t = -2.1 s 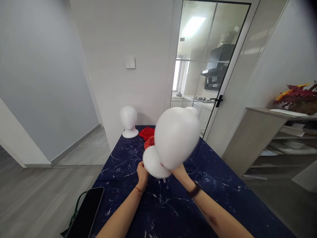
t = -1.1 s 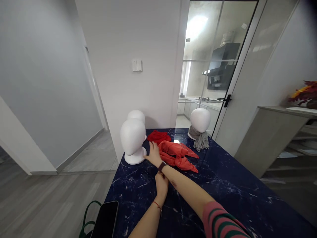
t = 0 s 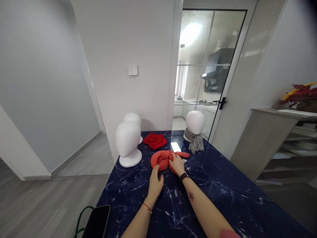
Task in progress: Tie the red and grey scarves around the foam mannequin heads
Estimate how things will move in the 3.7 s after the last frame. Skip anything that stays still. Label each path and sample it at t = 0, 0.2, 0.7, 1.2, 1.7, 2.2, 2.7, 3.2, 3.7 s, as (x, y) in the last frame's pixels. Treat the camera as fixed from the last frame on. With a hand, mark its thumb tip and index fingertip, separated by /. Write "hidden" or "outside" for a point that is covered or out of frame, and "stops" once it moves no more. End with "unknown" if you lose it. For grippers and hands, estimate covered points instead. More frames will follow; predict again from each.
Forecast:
white foam mannequin head: (195, 125) (195, 125) (195, 125) (195, 125) (194, 132) (194, 143) (193, 161) (179, 165) (178, 162)
coral red scarf: (165, 159) (158, 160) (159, 158) (153, 158) stops
grey scarf: (195, 141) (195, 141) (195, 141) (195, 141) (195, 153) (194, 169) (194, 198) (183, 202) (185, 201)
left hand: (162, 176)/(160, 165) (160, 174)/(157, 163) (158, 172)/(157, 164) (164, 176)/(163, 166) (165, 179)/(164, 170) (165, 177)/(164, 169) (166, 166)/(168, 164) (175, 195)/(173, 190) (176, 204)/(177, 192)
right hand: (171, 160)/(171, 155) (163, 160)/(163, 155) (165, 157)/(166, 154) (195, 145)/(196, 144) unknown

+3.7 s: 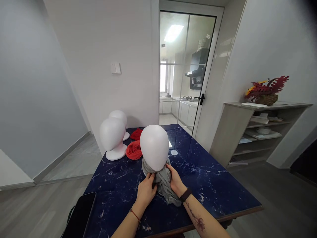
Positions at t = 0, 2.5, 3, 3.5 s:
grey scarf: (163, 181) (164, 167) (146, 173) (139, 161)
left hand: (154, 184)/(156, 174) (127, 172)/(132, 170) stops
right hand: (165, 164)/(164, 167) (204, 156)/(201, 149) (171, 140)/(171, 141) (140, 140)/(133, 137)

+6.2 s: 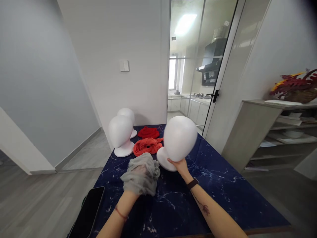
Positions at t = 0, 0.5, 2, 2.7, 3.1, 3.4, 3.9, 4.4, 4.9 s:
white foam mannequin head: (178, 141) (183, 141) (112, 159) stops
right hand: (169, 160)/(174, 152) (168, 159)/(173, 150) (121, 188)/(128, 161) (167, 161)/(166, 157) (176, 156)/(174, 158) (172, 158)/(171, 161) (169, 161)/(168, 164) stops

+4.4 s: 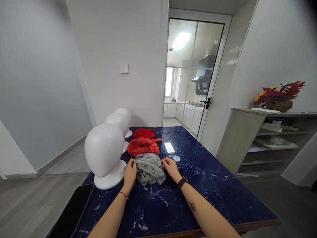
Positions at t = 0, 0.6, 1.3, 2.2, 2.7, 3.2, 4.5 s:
grey scarf: (150, 169) (150, 169) (150, 169) (146, 169) (149, 169) (155, 164) (179, 153)
left hand: (135, 164)/(137, 165) (135, 164)/(137, 165) (135, 164)/(137, 165) (141, 165)/(144, 164) (126, 171)/(126, 171) (116, 170)/(93, 164) unknown
right hand: (162, 160)/(161, 164) (162, 160)/(161, 164) (162, 161)/(160, 164) (152, 178)/(148, 169) (158, 169)/(156, 167) (163, 160)/(161, 159) (182, 150)/(182, 148)

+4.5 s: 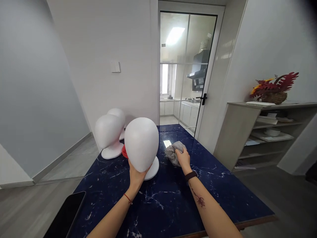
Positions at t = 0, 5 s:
grey scarf: (175, 153) (156, 190)
right hand: (177, 150)/(178, 148) (184, 186)/(178, 179)

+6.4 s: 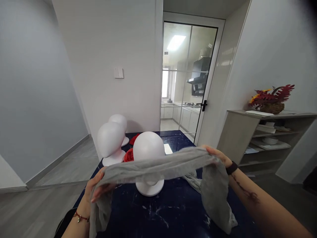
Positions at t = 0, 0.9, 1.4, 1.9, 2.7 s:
grey scarf: hidden (174, 180) (172, 187) (172, 182) (169, 191)

